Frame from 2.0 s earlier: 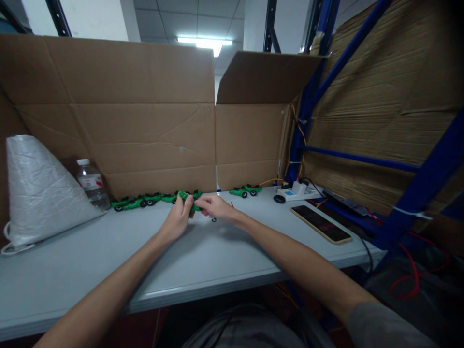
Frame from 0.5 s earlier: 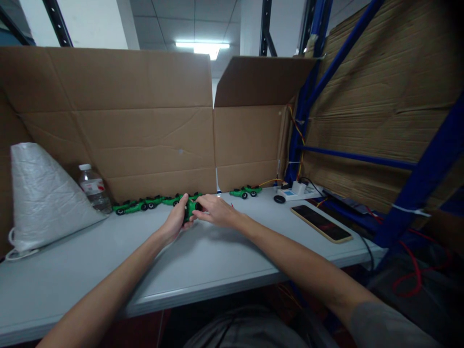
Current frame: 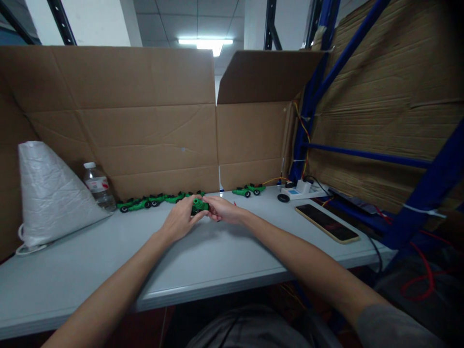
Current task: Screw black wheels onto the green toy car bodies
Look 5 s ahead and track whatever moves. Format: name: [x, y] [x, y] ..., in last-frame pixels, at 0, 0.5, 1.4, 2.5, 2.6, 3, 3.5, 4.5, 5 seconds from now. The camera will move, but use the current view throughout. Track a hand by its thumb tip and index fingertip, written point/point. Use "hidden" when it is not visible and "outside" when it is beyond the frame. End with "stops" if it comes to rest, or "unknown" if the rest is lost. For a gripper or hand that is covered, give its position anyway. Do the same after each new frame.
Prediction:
left hand: [206, 212]/[203, 201] [208, 216]/[208, 200] [194, 194]/[194, 204] [194, 196]/[194, 207] [194, 196]/[195, 208] [195, 198]/[191, 205] [194, 196]/[192, 203] stops
right hand: [201, 198]/[205, 208] [203, 194]/[207, 201] [201, 208]/[198, 200] [198, 213]/[201, 206] [199, 213]/[203, 208] [200, 199]/[203, 209] stops

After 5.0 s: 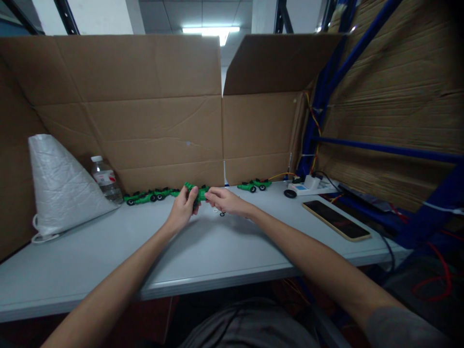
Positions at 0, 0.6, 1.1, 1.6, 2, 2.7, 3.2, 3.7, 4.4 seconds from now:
right hand: [204, 195]/[208, 202] [202, 196]/[206, 200] [203, 199]/[206, 198] [201, 203]/[206, 195] stops

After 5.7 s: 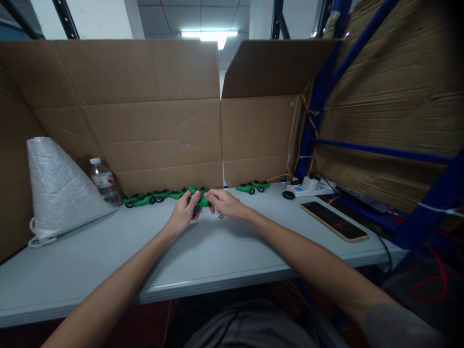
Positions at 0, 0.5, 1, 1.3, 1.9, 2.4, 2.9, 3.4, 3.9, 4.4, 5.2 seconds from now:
right hand: [203, 198]/[206, 203] [202, 201]/[203, 196] [202, 200]/[203, 195] [203, 203]/[206, 199] [204, 193]/[205, 209] [201, 194]/[202, 212] [200, 194]/[203, 208] [200, 193]/[202, 210] [203, 193]/[202, 210] [201, 194]/[202, 202] [200, 198]/[202, 215]

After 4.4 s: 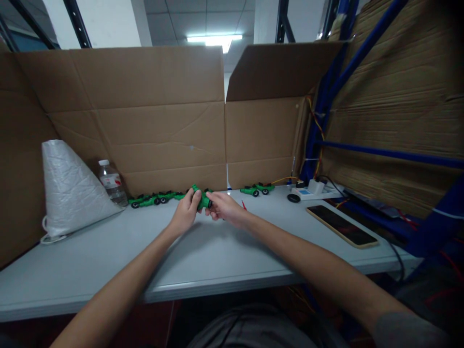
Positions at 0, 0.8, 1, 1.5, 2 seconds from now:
right hand: [205, 195]/[206, 204] [204, 199]/[206, 217] [200, 210]/[206, 209] [201, 206]/[204, 215] [202, 215]/[208, 208]

